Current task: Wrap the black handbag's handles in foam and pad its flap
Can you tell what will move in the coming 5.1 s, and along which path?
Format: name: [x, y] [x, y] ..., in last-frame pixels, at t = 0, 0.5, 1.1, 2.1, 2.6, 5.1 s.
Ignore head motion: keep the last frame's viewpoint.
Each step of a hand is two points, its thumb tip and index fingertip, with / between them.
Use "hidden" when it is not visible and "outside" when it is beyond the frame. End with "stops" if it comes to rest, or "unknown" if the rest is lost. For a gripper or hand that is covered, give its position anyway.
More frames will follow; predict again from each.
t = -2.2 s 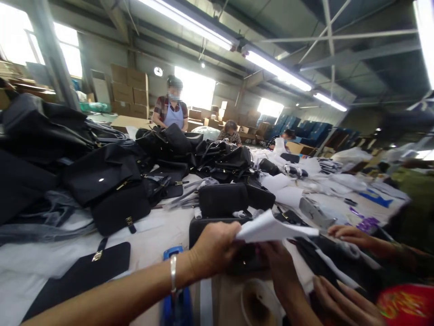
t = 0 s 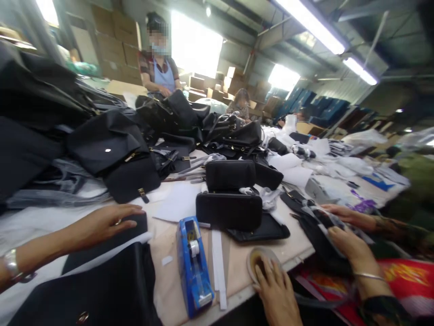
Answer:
black handbag with gold buckle: [95, 285] [95, 285] [111, 285] [115, 292] [115, 292] [112, 295]
single white padding sheet: hidden hidden hidden [169, 198] [150, 199] [77, 307]
left hand: [136, 222]/[145, 214] [78, 233]/[95, 225] [119, 215]/[128, 213] [164, 222]/[168, 212] [111, 230]/[122, 217] outside
right hand: [261, 283]/[257, 270] [223, 225]/[229, 226] [168, 213]/[171, 207] [159, 190]/[164, 198] [117, 201]/[128, 204] [115, 300]/[107, 284]

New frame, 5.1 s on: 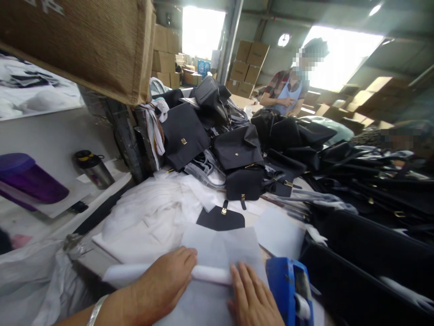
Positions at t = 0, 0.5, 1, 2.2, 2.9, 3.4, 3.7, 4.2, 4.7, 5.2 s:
single white padding sheet: [216, 272] [215, 274] [215, 275] [207, 278] [211, 270] [204, 273] [207, 265] [208, 264] [207, 264] [214, 264]
left hand: [189, 274]/[201, 267] [197, 251]/[205, 248] [223, 247]/[230, 244] [237, 289]/[238, 253] [234, 294]/[238, 263] [232, 295]/[237, 260] [226, 295]/[224, 249] [221, 292]/[219, 243] [222, 292]/[219, 243] [225, 293]/[225, 244]

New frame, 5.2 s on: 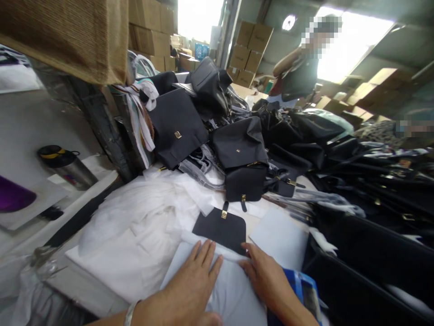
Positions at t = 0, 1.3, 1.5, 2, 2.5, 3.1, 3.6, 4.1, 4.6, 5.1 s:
black handbag with gold buckle: [209, 276] [215, 267] [214, 274] [214, 294] outside outside outside outside outside outside
single white padding sheet: [212, 285] [217, 275] [218, 283] [218, 298] outside outside outside outside outside outside
left hand: [225, 325]/[224, 259] [221, 290]/[225, 252] [230, 325]/[224, 254] outside/[224, 255] outside/[230, 274] outside/[216, 306] [158, 312]/[158, 273] unknown
right hand: [246, 262]/[242, 250] [224, 207]/[231, 205] [226, 208]/[230, 207] [236, 224]/[239, 228] [228, 295]/[227, 300] outside/[212, 323] outside outside/[202, 325] outside outside/[193, 317]

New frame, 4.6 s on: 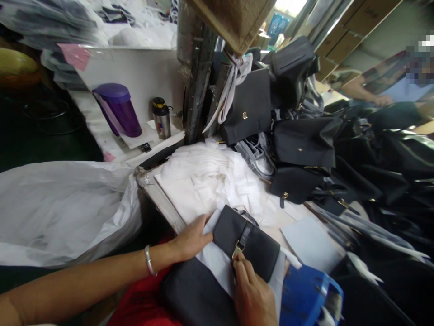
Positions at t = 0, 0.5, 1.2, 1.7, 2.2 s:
left hand: [212, 233]/[217, 216] [215, 253]/[233, 246] [214, 276]/[229, 262] [215, 276]/[223, 262] [205, 253]/[216, 239]
right hand: [243, 273]/[233, 260] [243, 268]/[236, 253] [246, 263]/[243, 252] [244, 263]/[242, 254] [242, 274]/[231, 258]

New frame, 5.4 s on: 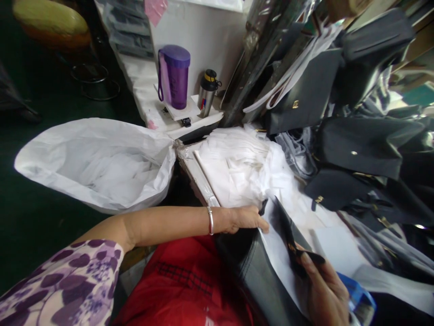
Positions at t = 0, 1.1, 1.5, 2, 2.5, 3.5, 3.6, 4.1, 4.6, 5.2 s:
black handbag with gold buckle: [268, 267] [264, 264] [261, 265] [259, 263] [262, 263] [262, 265] [261, 268] [271, 268] [272, 271] [268, 270]
single white padding sheet: hidden [275, 252] [271, 251] [268, 250] [271, 252] [272, 249] [273, 246] [281, 257] [281, 259] [278, 258]
right hand: [302, 257]/[300, 248] [291, 256]/[293, 245] [289, 254]/[289, 243] [283, 257]/[277, 245] [282, 254]/[283, 242] [296, 251]/[294, 244] [298, 252]/[293, 245] [304, 252]/[296, 243] [304, 253]/[296, 246] [296, 252]/[290, 244]

